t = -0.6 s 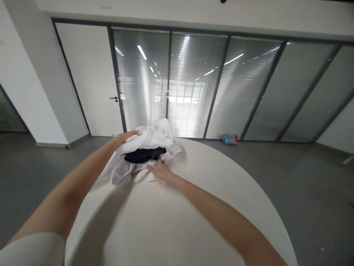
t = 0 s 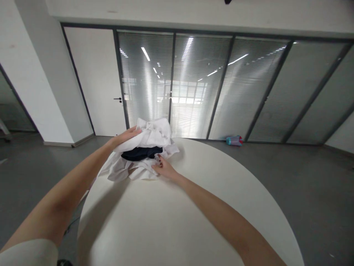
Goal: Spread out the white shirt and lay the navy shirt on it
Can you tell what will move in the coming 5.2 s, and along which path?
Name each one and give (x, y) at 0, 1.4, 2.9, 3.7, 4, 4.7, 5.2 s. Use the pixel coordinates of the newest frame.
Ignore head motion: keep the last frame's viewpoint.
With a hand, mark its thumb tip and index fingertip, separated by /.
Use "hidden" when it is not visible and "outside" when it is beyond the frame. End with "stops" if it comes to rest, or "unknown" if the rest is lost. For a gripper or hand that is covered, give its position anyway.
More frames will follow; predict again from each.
white shirt: (150, 134) (150, 134) (150, 134) (150, 134) (150, 134) (157, 133) (167, 160)
left hand: (142, 131)/(142, 130) (175, 219)/(184, 201) (175, 217)/(184, 199) (176, 218)/(183, 200) (175, 218)/(183, 200) (159, 130)/(155, 126) (203, 175)/(207, 172)
right hand: (151, 165)/(156, 153) (196, 223)/(187, 192) (195, 223)/(186, 196) (195, 223)/(187, 196) (195, 223)/(187, 196) (197, 200)/(193, 199) (220, 175)/(222, 160)

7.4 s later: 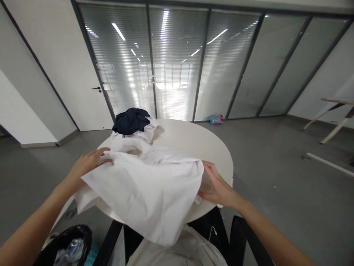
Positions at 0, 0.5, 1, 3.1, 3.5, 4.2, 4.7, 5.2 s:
white shirt: (149, 188) (145, 188) (141, 175) (172, 193) (171, 176) (184, 168) (162, 174) (163, 188)
left hand: (112, 160)/(112, 153) (134, 241)/(157, 218) (125, 199)/(140, 191) (163, 158)/(157, 157) (148, 157)/(144, 158) (140, 162)/(142, 160) (127, 125)/(123, 120) (137, 153)/(141, 147)
right hand: (198, 190)/(196, 164) (196, 220)/(190, 184) (211, 170)/(209, 171) (234, 160)/(238, 149) (245, 128)/(252, 117) (293, 106)/(311, 102) (196, 117)/(196, 114) (188, 139)/(188, 136)

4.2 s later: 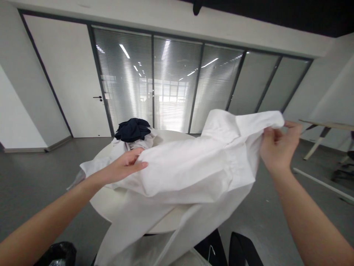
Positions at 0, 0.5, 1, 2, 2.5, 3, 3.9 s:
white shirt: (185, 170) (161, 181) (160, 200) (164, 202) (162, 202) (165, 200) (172, 198)
left hand: (148, 164)/(148, 163) (134, 133)/(130, 129) (138, 160)/(141, 155) (176, 168)/(174, 154) (171, 164)/(169, 156) (159, 185)/(158, 175) (151, 177)/(155, 163)
right hand: (265, 126)/(275, 123) (193, 130)/(193, 127) (185, 149)/(185, 146) (230, 162)/(224, 156) (198, 151)/(201, 149) unknown

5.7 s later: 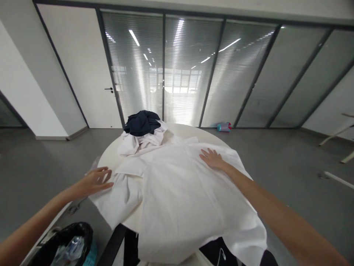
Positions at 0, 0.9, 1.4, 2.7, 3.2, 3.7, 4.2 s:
white shirt: (180, 196) (180, 195) (180, 195) (184, 197) (188, 181) stops
right hand: (200, 155)/(202, 150) (200, 156)/(202, 151) (200, 157)/(202, 152) (268, 220)/(252, 215) (242, 159)/(239, 159) (192, 149)/(196, 143) (192, 147)/(195, 142)

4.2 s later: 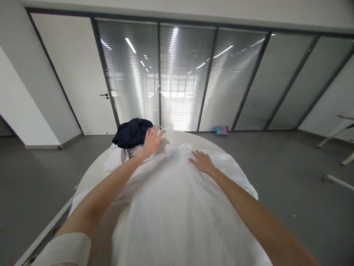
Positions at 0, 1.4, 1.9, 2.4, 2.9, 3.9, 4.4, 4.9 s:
navy shirt: (132, 133) (184, 184) (174, 136) (155, 210) (159, 204) (165, 237) (166, 232) (166, 232)
left hand: (163, 142)/(164, 132) (156, 155)/(158, 143) (124, 107)/(112, 94) (124, 191)/(142, 173) (169, 175)/(161, 175) (178, 182)/(170, 184) (171, 179)/(170, 172) (171, 175)/(169, 172)
right hand: (189, 159)/(193, 152) (207, 152)/(206, 152) (223, 113)/(222, 112) (218, 183)/(218, 186) (205, 171)/(210, 165) (213, 170)/(208, 168) (210, 164)/(208, 162) (204, 171)/(207, 167)

